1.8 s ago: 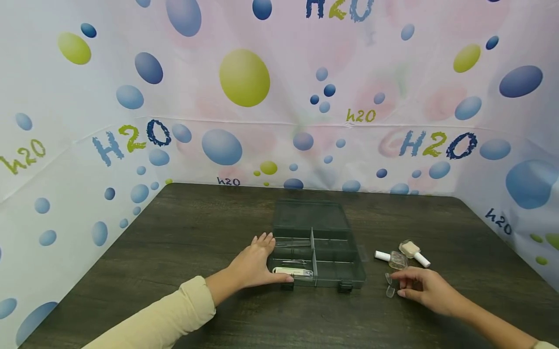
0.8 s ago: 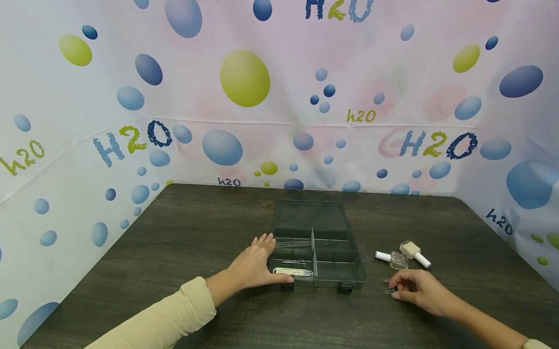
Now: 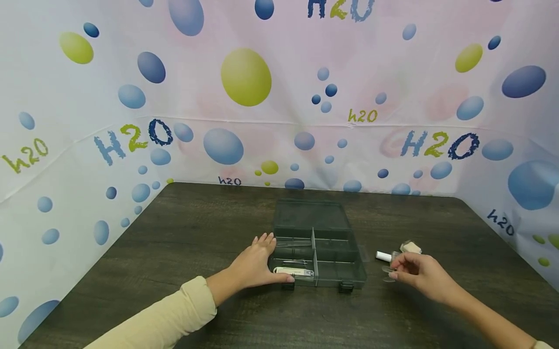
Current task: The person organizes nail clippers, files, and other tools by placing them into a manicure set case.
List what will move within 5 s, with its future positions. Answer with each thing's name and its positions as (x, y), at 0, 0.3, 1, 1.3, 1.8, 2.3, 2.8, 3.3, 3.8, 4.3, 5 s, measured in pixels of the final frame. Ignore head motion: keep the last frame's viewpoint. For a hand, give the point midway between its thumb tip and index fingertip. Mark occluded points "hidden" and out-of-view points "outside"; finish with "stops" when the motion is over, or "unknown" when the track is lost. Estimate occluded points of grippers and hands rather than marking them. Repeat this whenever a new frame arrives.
small clear plastic nail tip: (387, 269) (375, 264) (338, 259) (330, 269) stops
right hand: (391, 273) (379, 267) (341, 263) (331, 270) (329, 271) (331, 265) (354, 258) (385, 268) (390, 282) (388, 283) (386, 277)

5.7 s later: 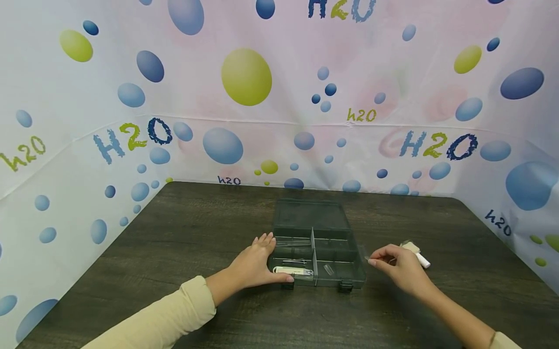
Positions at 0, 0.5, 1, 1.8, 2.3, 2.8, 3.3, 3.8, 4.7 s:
small clear plastic nail tip: (368, 259) (347, 256) (338, 266) (338, 272) stops
right hand: (370, 262) (350, 260) (338, 270) (336, 273) (356, 247) (389, 246) (395, 258) (397, 261) (391, 255)

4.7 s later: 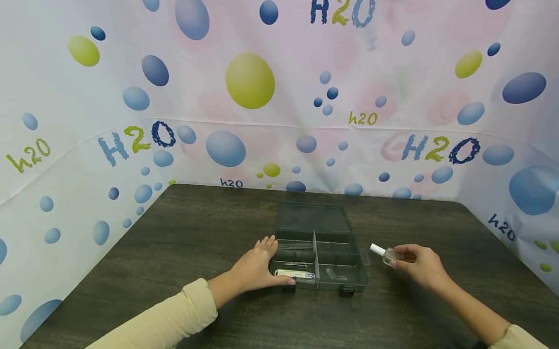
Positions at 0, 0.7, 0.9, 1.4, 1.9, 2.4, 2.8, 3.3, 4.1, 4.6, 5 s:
clear nail polish bottle with white cap: (387, 255) (362, 239) (352, 238) (336, 240) stops
right hand: (393, 259) (367, 243) (357, 241) (340, 243) (338, 249) (339, 249) (346, 241) (366, 242) (405, 250) (424, 257) (425, 265)

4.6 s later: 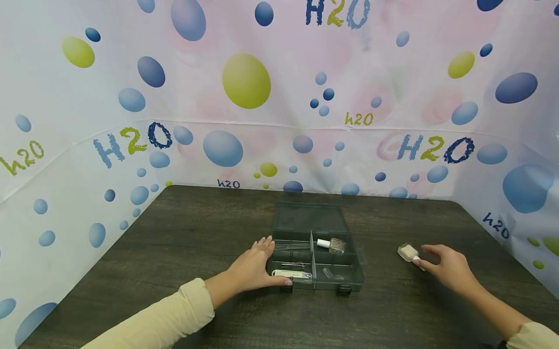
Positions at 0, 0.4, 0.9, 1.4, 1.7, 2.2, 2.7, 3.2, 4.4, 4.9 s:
beige nail polish bottle with white cap: (411, 255) (411, 254) (411, 255) (409, 256) (407, 256) (407, 256) (398, 252) (379, 243) (335, 242) (325, 245)
right hand: (419, 256) (421, 264) (422, 268) (424, 267) (422, 264) (421, 259) (411, 253) (392, 246) (346, 243) (335, 245)

